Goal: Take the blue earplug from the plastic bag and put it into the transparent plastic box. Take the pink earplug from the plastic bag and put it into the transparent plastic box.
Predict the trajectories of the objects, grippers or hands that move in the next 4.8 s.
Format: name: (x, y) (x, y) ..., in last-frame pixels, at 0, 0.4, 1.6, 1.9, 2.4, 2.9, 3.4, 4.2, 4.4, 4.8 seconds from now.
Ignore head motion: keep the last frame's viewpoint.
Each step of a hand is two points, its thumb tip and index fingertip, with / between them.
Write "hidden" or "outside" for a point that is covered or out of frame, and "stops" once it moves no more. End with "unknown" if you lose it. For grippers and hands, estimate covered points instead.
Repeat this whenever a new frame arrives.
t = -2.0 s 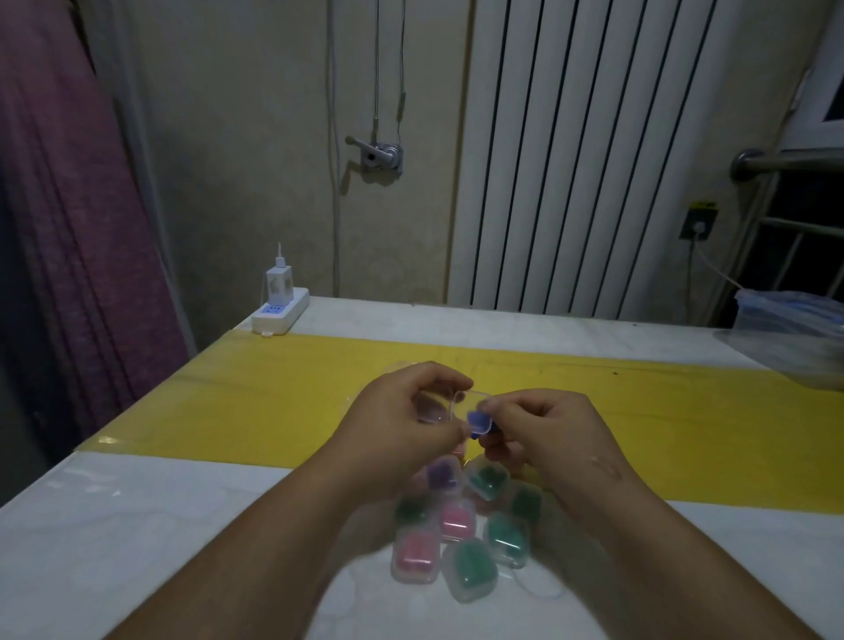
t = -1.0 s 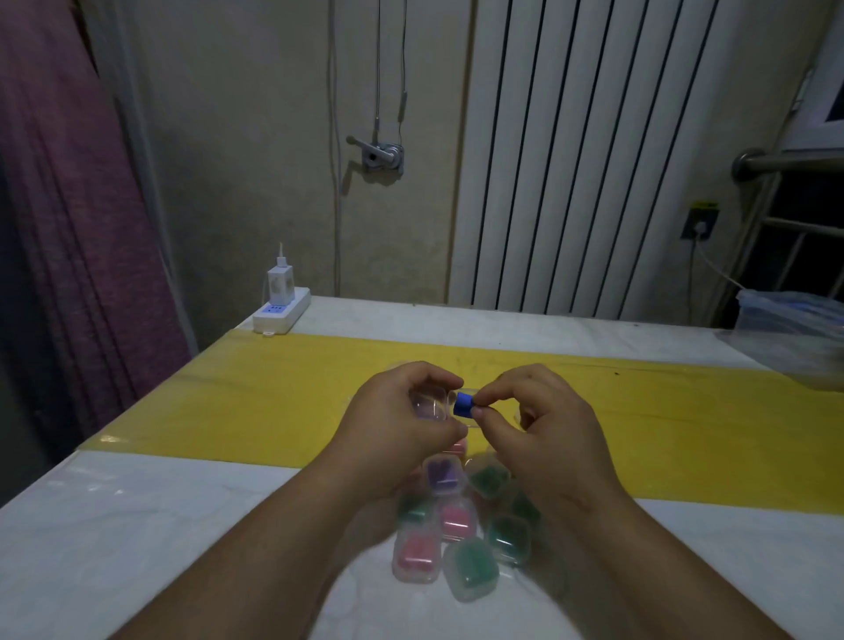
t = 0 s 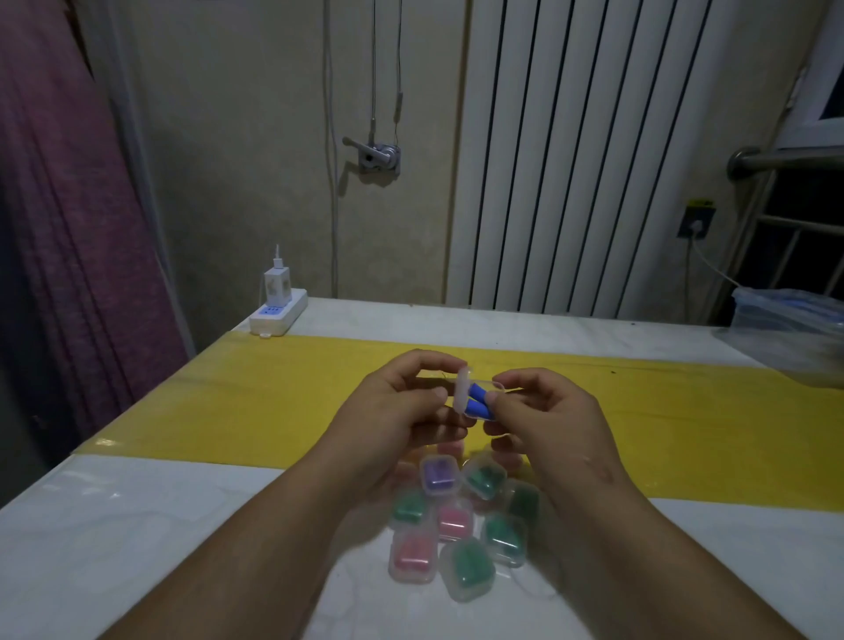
blue earplugs: (477, 402) (468, 398) (501, 452) (502, 463) stops
small transparent plastic box: (468, 396) (469, 396) (502, 449) (503, 462) stops
clear plastic zip bag: hidden hidden (416, 392) (414, 390) (438, 392) (472, 402) (456, 426) (463, 411) (468, 414) (466, 419)
orange earplugs: hidden hidden (410, 414) (408, 417) (413, 409) (447, 416) (436, 450) (441, 440) (445, 436) (443, 443)
left hand: (442, 392)/(469, 377) (453, 404)/(458, 372) (411, 401)/(386, 364) (386, 392)/(392, 397) (408, 390)/(410, 396) (427, 402)/(441, 408) (416, 411)/(430, 375) (428, 406)/(438, 385) (443, 395)/(448, 391) (444, 400)/(451, 376)
right hand: (486, 390)/(490, 380) (507, 377)/(476, 387) (497, 425)/(517, 442) (495, 402)/(491, 402) (508, 394)/(490, 391) (491, 411)/(473, 394) (477, 422)/(477, 435) (475, 402)/(445, 384) (457, 419)/(450, 391) (444, 424)/(455, 406)

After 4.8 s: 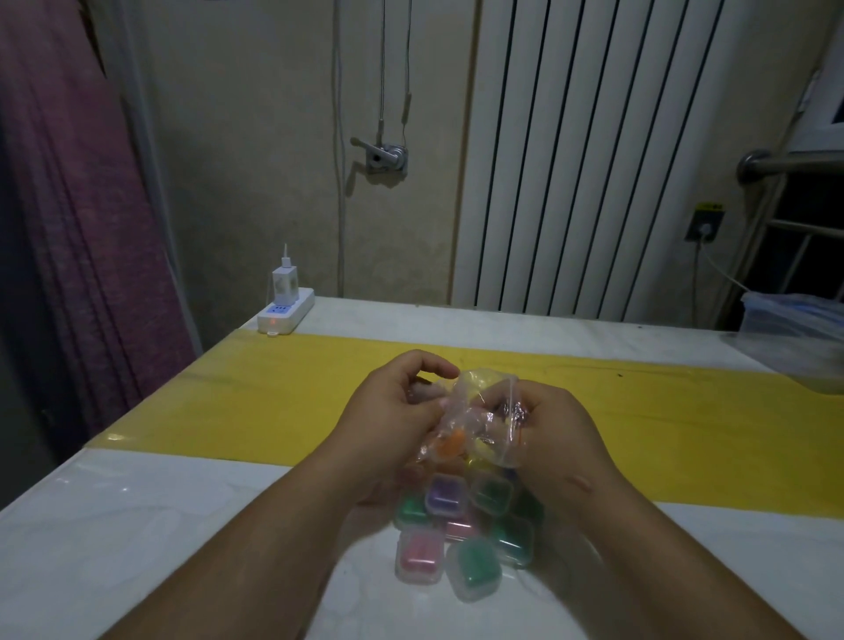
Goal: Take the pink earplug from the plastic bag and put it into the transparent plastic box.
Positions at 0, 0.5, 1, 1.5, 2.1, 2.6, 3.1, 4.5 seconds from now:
clear plastic zip bag: (475, 420) (473, 417) (444, 397) (414, 403) (372, 404) stops
pale pink earplugs: hidden hidden (491, 383) (482, 399) (476, 409) (493, 401) (486, 393) (567, 386)
orange earplugs: (451, 443) (449, 443) (413, 425) (392, 425) hidden hidden hidden (386, 425)
left hand: (452, 401)/(459, 377) (453, 394)/(453, 391) (395, 379)/(402, 368) (374, 384)/(371, 351) (478, 406)/(467, 409) (457, 393)/(460, 386) (471, 402)/(462, 395) (546, 416)/(540, 398)
right hand: (452, 424)/(463, 406) (462, 413)/(466, 391) (489, 374)/(488, 381) (483, 389)/(480, 396) (477, 399)/(473, 401) (489, 398)/(492, 392) (489, 399)/(491, 396) (562, 377)/(568, 380)

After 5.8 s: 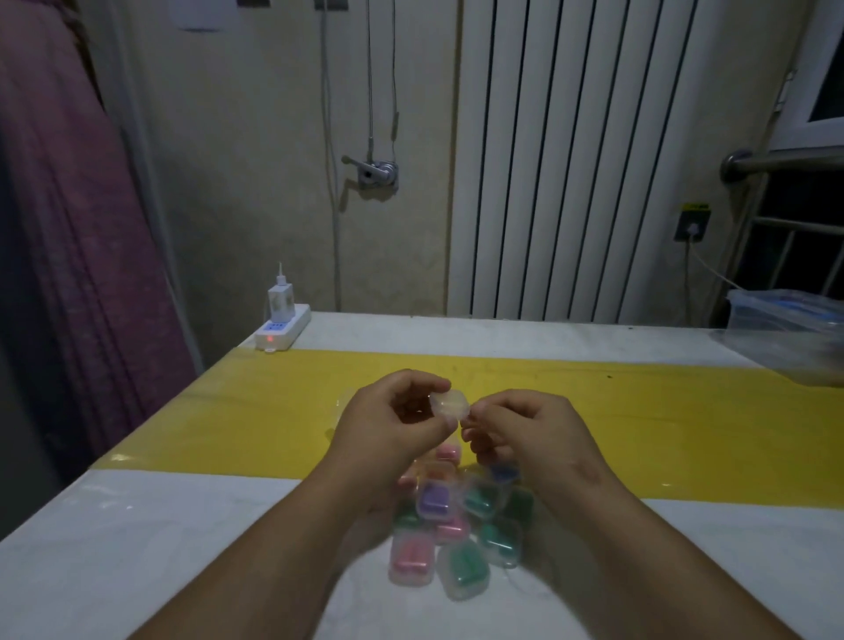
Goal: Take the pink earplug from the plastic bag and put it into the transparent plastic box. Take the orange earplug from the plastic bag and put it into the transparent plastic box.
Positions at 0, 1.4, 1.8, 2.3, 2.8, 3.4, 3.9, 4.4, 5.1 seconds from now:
pale pink earplugs: hidden (465, 410) (467, 416) (482, 405) (456, 408) (461, 412) (468, 403) (471, 401) (532, 468)
small transparent plastic box: (450, 406) (446, 402) (445, 402) (441, 412) (441, 412) (448, 413) (461, 401) (471, 401) (531, 468)
left hand: (455, 421)/(450, 389) (460, 415)/(446, 389) (433, 380)/(440, 363) (455, 426)/(459, 386) (463, 431)/(461, 388) (463, 433)/(463, 385) (453, 402)/(455, 388) (447, 406)/(445, 381) (397, 413)/(385, 379)
right hand: (472, 409)/(465, 423) (461, 400)/(457, 410) (466, 415)/(459, 416) (490, 400)/(482, 394) (464, 407)/(463, 410) (459, 398)/(485, 391) (469, 396)/(478, 387) (467, 389)/(474, 388) (538, 461)/(529, 459)

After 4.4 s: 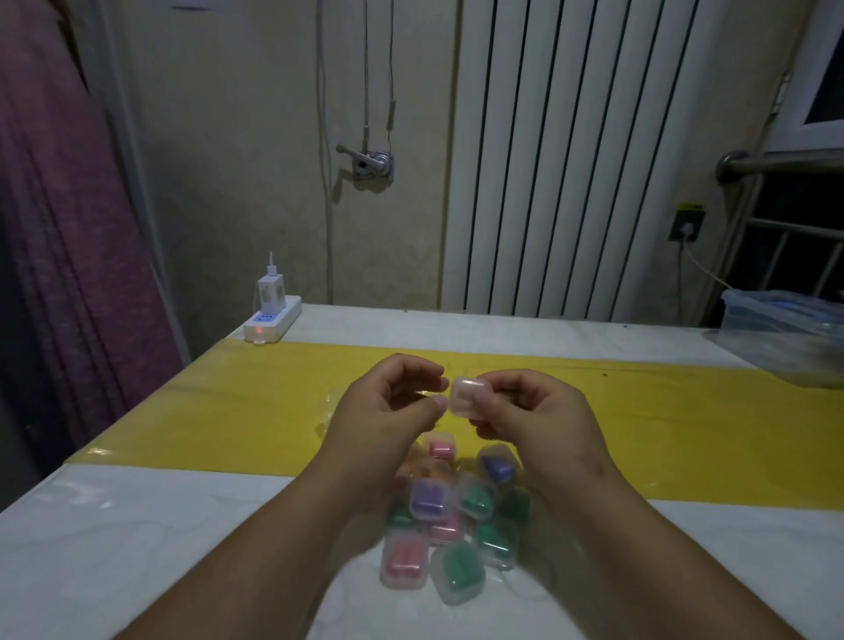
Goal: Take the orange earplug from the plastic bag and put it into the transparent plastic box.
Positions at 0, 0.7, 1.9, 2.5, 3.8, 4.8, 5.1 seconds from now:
clear plastic zip bag: (328, 413) (328, 413) (458, 371) (458, 398) (463, 387) (460, 406) (456, 406)
pale pink earplugs: (468, 399) (528, 467) stops
small transparent plastic box: (468, 399) (528, 467) stops
orange earplugs: hidden hidden (443, 400) (429, 411) (432, 410) hidden hidden
left hand: (443, 403)/(442, 377) (391, 410)/(379, 374) (426, 401)/(406, 344) (414, 406)/(419, 345) (428, 404)/(421, 336) (443, 409)/(415, 333) (440, 408)/(415, 335)
right hand: (465, 386)/(471, 385) (535, 460)/(526, 458) (515, 396)/(487, 370) (473, 413)/(461, 411) (490, 412)/(452, 406) (445, 417)/(448, 428) (440, 425)/(447, 423)

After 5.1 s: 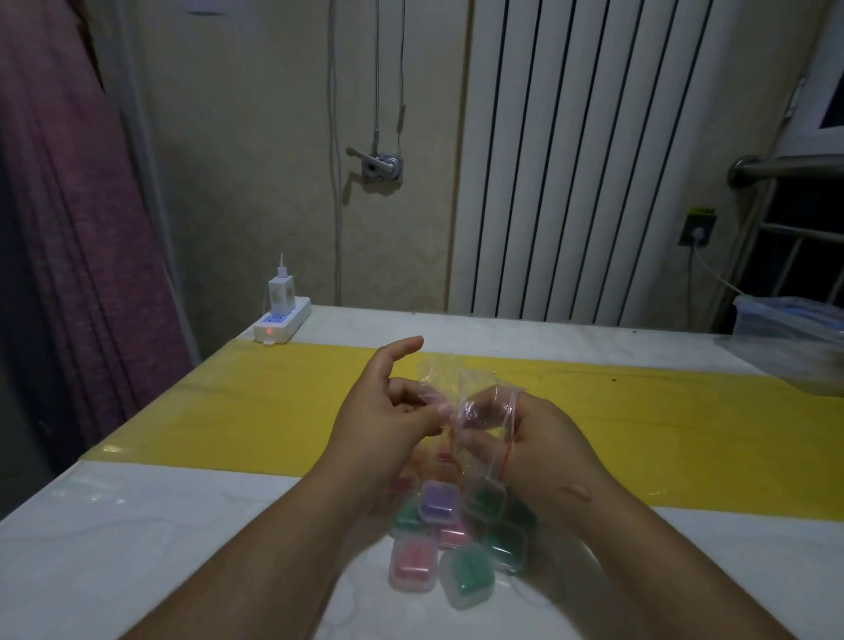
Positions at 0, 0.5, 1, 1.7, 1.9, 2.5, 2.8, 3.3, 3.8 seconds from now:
clear plastic zip bag: (470, 409) (474, 408) (476, 409) (474, 409) (475, 410) (447, 384) (406, 415) (338, 414) (338, 414)
orange earplugs: hidden hidden (472, 430) (477, 423) (480, 423) (485, 388) (490, 396) (524, 400) (563, 406)
left hand: (450, 411)/(425, 337) (453, 411)/(430, 339) (449, 411)/(427, 339) (447, 404)/(438, 347) (446, 407)/(437, 347) (395, 382)/(396, 363) (349, 400)/(368, 380) (364, 385)/(383, 375) (496, 383)/(522, 363)
right hand: (449, 428)/(457, 426) (455, 425)/(457, 428) (454, 434)/(454, 425) (458, 416)/(459, 434) (455, 418)/(454, 419) (499, 388)/(490, 393) (501, 392)/(496, 399) (535, 395)/(527, 402) (576, 401)/(567, 407)

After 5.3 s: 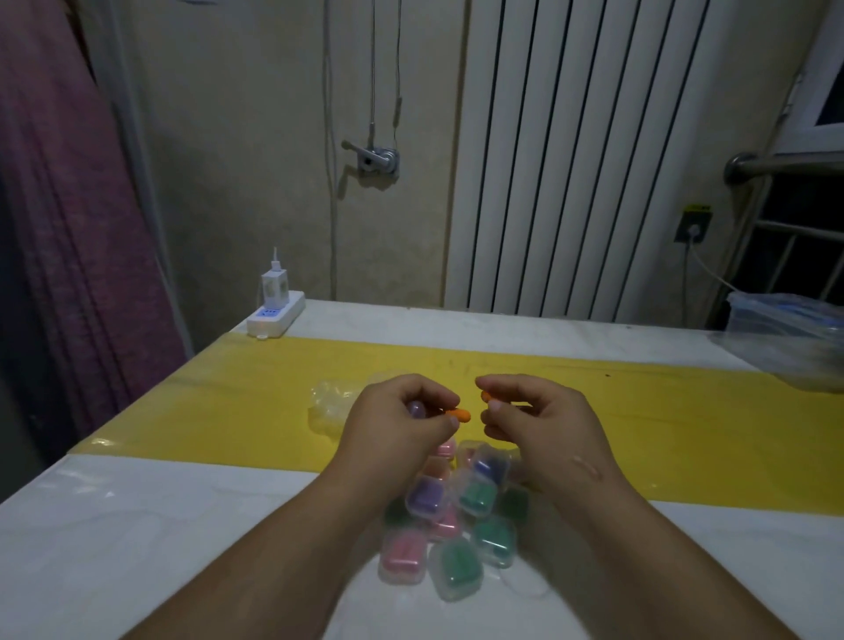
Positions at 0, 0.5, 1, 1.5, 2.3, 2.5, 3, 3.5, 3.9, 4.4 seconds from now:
orange earplugs: (485, 396) (464, 409) (470, 403) (465, 425) (471, 416) (467, 421) (471, 426) (467, 432) (470, 427) (480, 428)
small transparent plastic box: (417, 409) (413, 410) (411, 407) (418, 392) (457, 393) (450, 397) (456, 393) (451, 396) (452, 396) (441, 404)
left hand: (457, 415)/(459, 402) (463, 415)/(455, 383) (411, 408)/(433, 361) (437, 417)/(432, 357) (467, 400)/(449, 392) (459, 413)/(465, 371) (461, 414)/(462, 381) (460, 406)/(458, 382) (465, 399)/(460, 371) (441, 409)/(458, 373)
right hand: (488, 399)/(474, 375) (470, 400)/(465, 400) (480, 406)/(472, 392) (467, 411)/(458, 408) (472, 402)/(463, 401) (468, 407)/(458, 407) (473, 406)/(459, 413) (464, 409)/(451, 411) (464, 399)/(455, 423) (474, 405)/(467, 409)

